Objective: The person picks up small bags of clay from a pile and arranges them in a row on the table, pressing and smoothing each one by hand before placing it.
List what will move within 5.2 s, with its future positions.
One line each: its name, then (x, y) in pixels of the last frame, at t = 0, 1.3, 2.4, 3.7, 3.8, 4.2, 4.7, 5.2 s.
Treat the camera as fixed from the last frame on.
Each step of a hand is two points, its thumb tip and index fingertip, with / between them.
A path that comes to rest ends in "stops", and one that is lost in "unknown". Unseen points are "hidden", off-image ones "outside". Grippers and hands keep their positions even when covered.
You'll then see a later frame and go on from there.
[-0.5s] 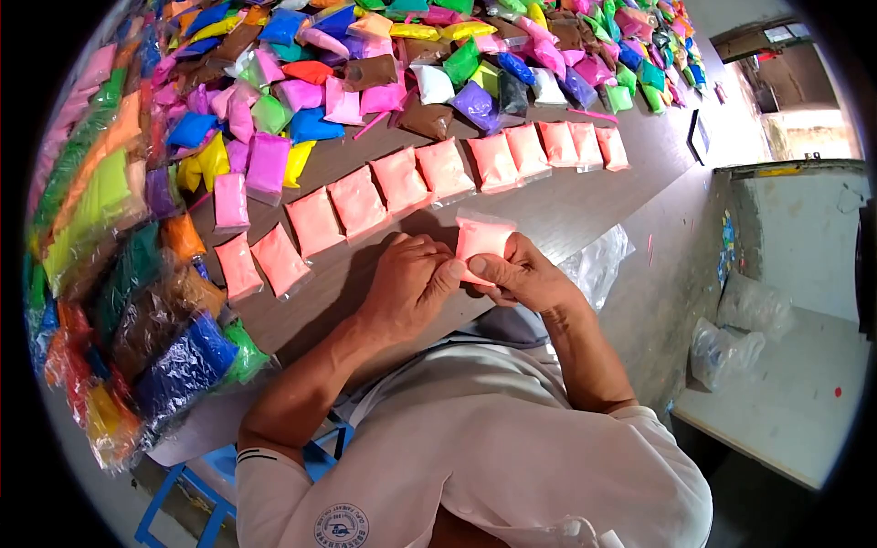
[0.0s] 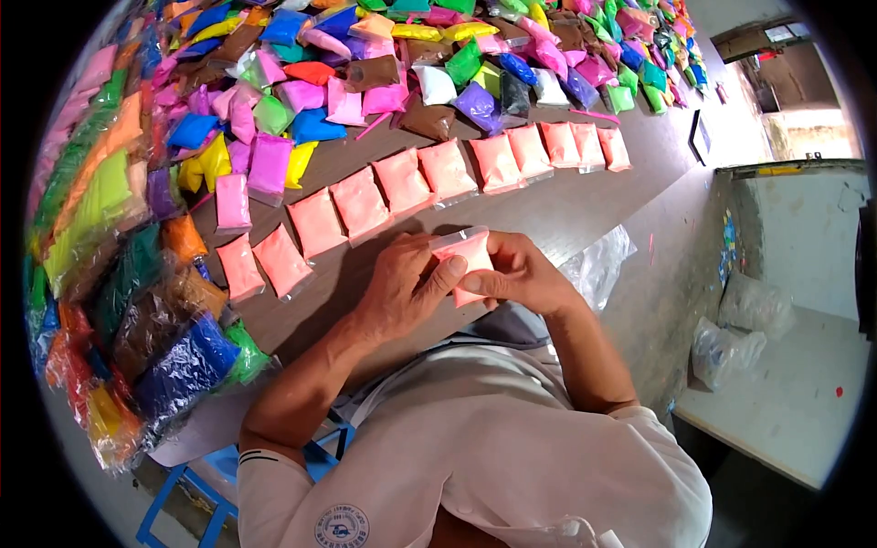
salmon pink clay bag: (466, 264) (473, 266) (476, 267) (482, 258) (483, 262) (639, 186) (635, 149) (632, 146)
left hand: (467, 264)/(445, 268) (480, 289)/(456, 280) (484, 292)/(454, 281) (478, 284)/(461, 274) (486, 290)/(466, 277) (477, 286)/(457, 286) stops
right hand: (463, 279)/(464, 275) (479, 262)/(475, 269) (484, 245)/(468, 251) (488, 268)/(467, 262) (488, 270)/(468, 271) (640, 183)/(636, 172) (641, 141)/(634, 142) (642, 150)/(653, 140)

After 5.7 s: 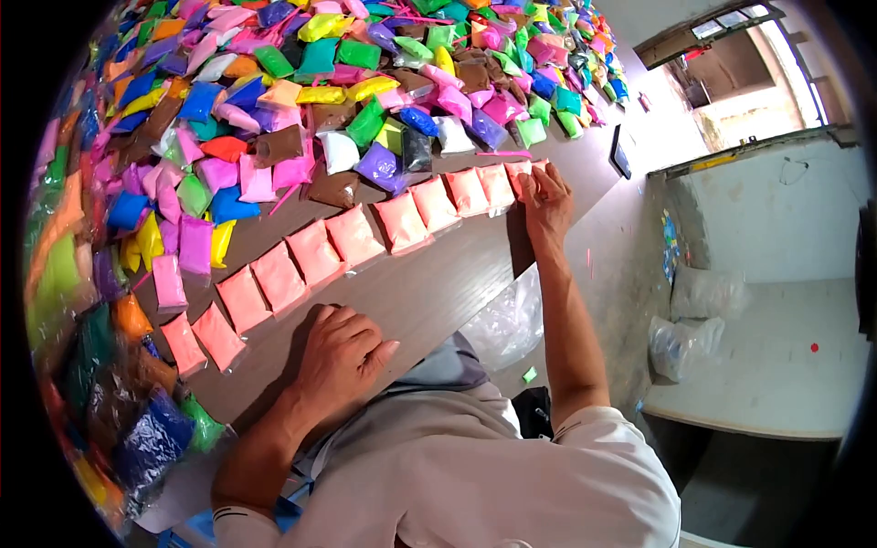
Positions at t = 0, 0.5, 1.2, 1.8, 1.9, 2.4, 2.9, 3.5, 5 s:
salmon pink clay bag: (218, 337) (218, 337) (218, 337) (218, 337) (218, 337) (218, 337) (210, 347) hidden (200, 333)
left hand: (390, 346)/(374, 347) (391, 348)/(370, 352) (390, 350)/(370, 352) (391, 350)/(371, 354) (392, 351)/(371, 355) (388, 352)/(388, 336) (387, 360)/(378, 343) (351, 311)/(343, 311) (386, 346)/(383, 325)
right hand: (522, 178)/(534, 169) (470, 197)/(483, 179) (406, 227)/(417, 201) (317, 264)/(313, 237) (319, 264)/(315, 237) (255, 323)/(227, 297) (214, 369)/(161, 334) (209, 364)/(190, 355) (330, 303)/(335, 257)

